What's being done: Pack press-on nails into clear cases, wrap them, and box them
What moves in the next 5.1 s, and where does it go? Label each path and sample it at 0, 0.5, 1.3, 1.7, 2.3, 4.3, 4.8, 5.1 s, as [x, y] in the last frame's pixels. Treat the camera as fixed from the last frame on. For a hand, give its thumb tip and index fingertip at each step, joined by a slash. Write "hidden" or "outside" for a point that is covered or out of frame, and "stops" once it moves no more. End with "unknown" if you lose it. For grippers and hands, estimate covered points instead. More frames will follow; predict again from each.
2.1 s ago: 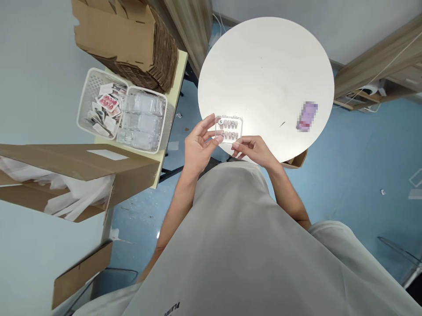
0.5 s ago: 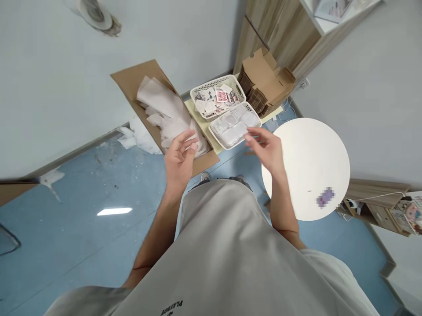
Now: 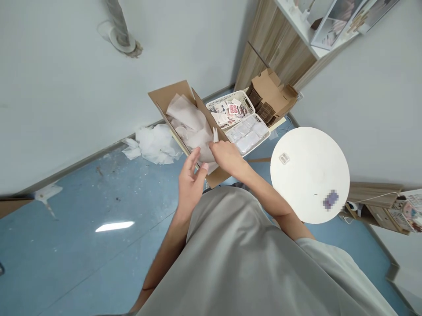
white foam wrapping sheet: [201, 143] [265, 99] [351, 170] [322, 177] [295, 167] [302, 173] [298, 172] [297, 172]
left hand: [208, 164]/[200, 147] [229, 158]/[220, 139] [322, 177]/[318, 174] [299, 181]/[301, 182] [284, 177]/[281, 179] [292, 171]/[286, 178] [283, 173]/[279, 173] [282, 170]/[281, 170]
right hand: [218, 150]/[212, 150] [271, 128]/[267, 122] [354, 178]/[347, 178] [329, 183]/[328, 183] [289, 175]/[288, 176] [311, 176]/[301, 176] [298, 186]/[299, 191] [300, 185]/[300, 189]

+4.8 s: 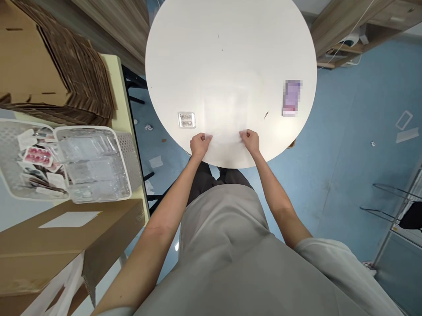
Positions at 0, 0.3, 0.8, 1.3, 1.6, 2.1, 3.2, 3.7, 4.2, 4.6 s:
clear case of press-on nails: [187, 119] [187, 119] [189, 119] [219, 143] [219, 145] [218, 144] hidden hidden hidden hidden
white foam wrapping sheet: [226, 114] [225, 114] [226, 117] [226, 118] [227, 119] [223, 117] [215, 118] [222, 121] [220, 122] [217, 123]
left hand: [211, 135]/[207, 140] [206, 131]/[206, 133] [191, 124]/[187, 113] [214, 151]/[217, 134] [214, 152]/[220, 137] [217, 147]/[218, 137] [210, 144]/[210, 142] [215, 139]/[216, 150] [216, 144]/[216, 147] [209, 145]/[210, 150]
right hand: [240, 131]/[245, 138] [243, 126]/[245, 132] [242, 136]/[246, 140] [243, 144]/[246, 149] [244, 147]/[246, 149] [224, 149]/[224, 151] [221, 143]/[224, 144] [224, 144]/[230, 147] [224, 145]/[227, 146] [223, 145]/[226, 141]

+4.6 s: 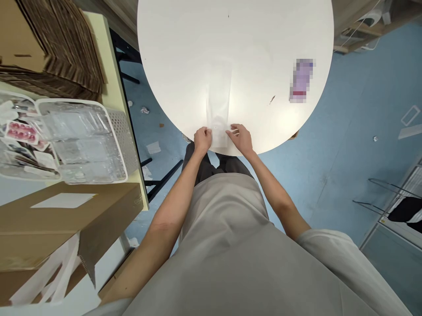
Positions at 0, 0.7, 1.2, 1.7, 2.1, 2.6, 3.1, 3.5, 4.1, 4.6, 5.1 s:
white foam wrapping sheet: [219, 105] [215, 105] [215, 104] [211, 99] [208, 97] [207, 92] [213, 99] [214, 106] [213, 103] [213, 107] [216, 119]
left hand: [209, 130]/[210, 135] [208, 130]/[210, 124] [211, 131]/[217, 129] [214, 132]/[214, 125] [210, 120]/[209, 126] [215, 119]/[217, 112] [213, 129]/[215, 116] [216, 130]/[215, 122] [214, 113]/[207, 112] [216, 126]/[218, 107] [216, 133]/[216, 121]
right hand: [224, 131]/[227, 127] [224, 142]/[214, 132] [225, 143]/[217, 129] [217, 126]/[220, 126] [219, 116]/[222, 119] [216, 115]/[212, 112] [217, 129]/[215, 117] [220, 129]/[220, 122] [220, 108]/[224, 109] [219, 124]/[216, 106] [220, 132]/[220, 122]

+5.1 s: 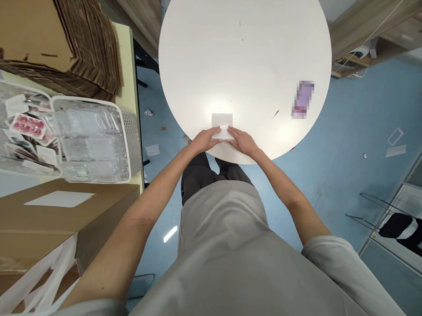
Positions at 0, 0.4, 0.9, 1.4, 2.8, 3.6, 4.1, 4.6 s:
white foam wrapping sheet: [223, 127] [222, 121] [221, 120] [217, 121] [185, 65] [181, 61] stops
left hand: [222, 141]/[222, 129] [220, 122]/[219, 125] [216, 121]/[212, 114] [220, 125]/[216, 124] [175, 70]/[177, 68] [79, 52]/[70, 46] [61, 51]/[73, 53] unknown
right hand: [226, 140]/[226, 130] [227, 125]/[228, 120] [224, 116]/[221, 110] [224, 122]/[223, 119] [189, 70]/[192, 68] [147, 71]/[153, 71] [89, 80]/[69, 56] [95, 85]/[87, 66]

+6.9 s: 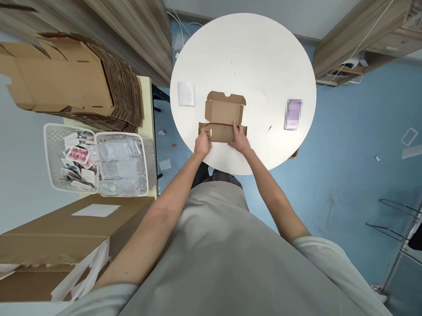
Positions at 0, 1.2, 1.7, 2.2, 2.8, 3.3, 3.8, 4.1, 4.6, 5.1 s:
white foam wrapping sheet: [187, 94] [187, 94] [187, 94] [187, 94] [187, 94] [186, 95] [188, 95] [185, 127] [211, 144] [221, 136]
left hand: [207, 141]/[209, 130] [208, 134]/[209, 134] [208, 134]/[210, 135] [209, 135]/[210, 134] [211, 136]/[211, 136] [187, 100]/[176, 101] [187, 104]/[179, 98] [183, 130]/[178, 123] [208, 144]/[205, 137] [216, 135]/[217, 137]
right hand: [227, 144]/[233, 120] [226, 147]/[230, 122] [244, 139]/[244, 138] [231, 137]/[233, 137] [238, 139]/[235, 140] [240, 144]/[241, 148] [244, 152]/[242, 154] [231, 141]/[231, 141] [213, 143]/[216, 145] [226, 137]/[225, 138]

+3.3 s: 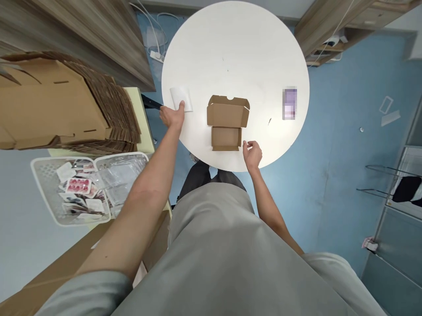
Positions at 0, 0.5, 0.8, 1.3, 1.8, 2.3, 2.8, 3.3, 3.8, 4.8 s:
white foam wrapping sheet: [181, 99] [183, 99] [188, 133] [218, 146] [224, 136] [226, 136] [226, 136] hidden hidden hidden
brown cardboard mailer box: [228, 124] [228, 124] [228, 124] [228, 124] [228, 124] [230, 123] [228, 124] [227, 145] [227, 146] [239, 141]
left hand: [182, 104]/[170, 107] [183, 109]/[174, 104] [185, 136]/[178, 131] [214, 147]/[209, 140] [218, 136]/[219, 137] [212, 120]/[203, 116] [215, 120]/[212, 109] [215, 151]/[215, 137] [211, 158]/[213, 140] [223, 136]/[223, 131]
right hand: [245, 141]/[246, 145] [251, 148]/[249, 151] [237, 140]/[236, 140] [219, 145]/[222, 146] [228, 136]/[227, 137] [242, 126]/[244, 129] [237, 119]/[240, 111] [244, 153]/[238, 140] [241, 158]/[237, 143] [252, 140]/[248, 136]

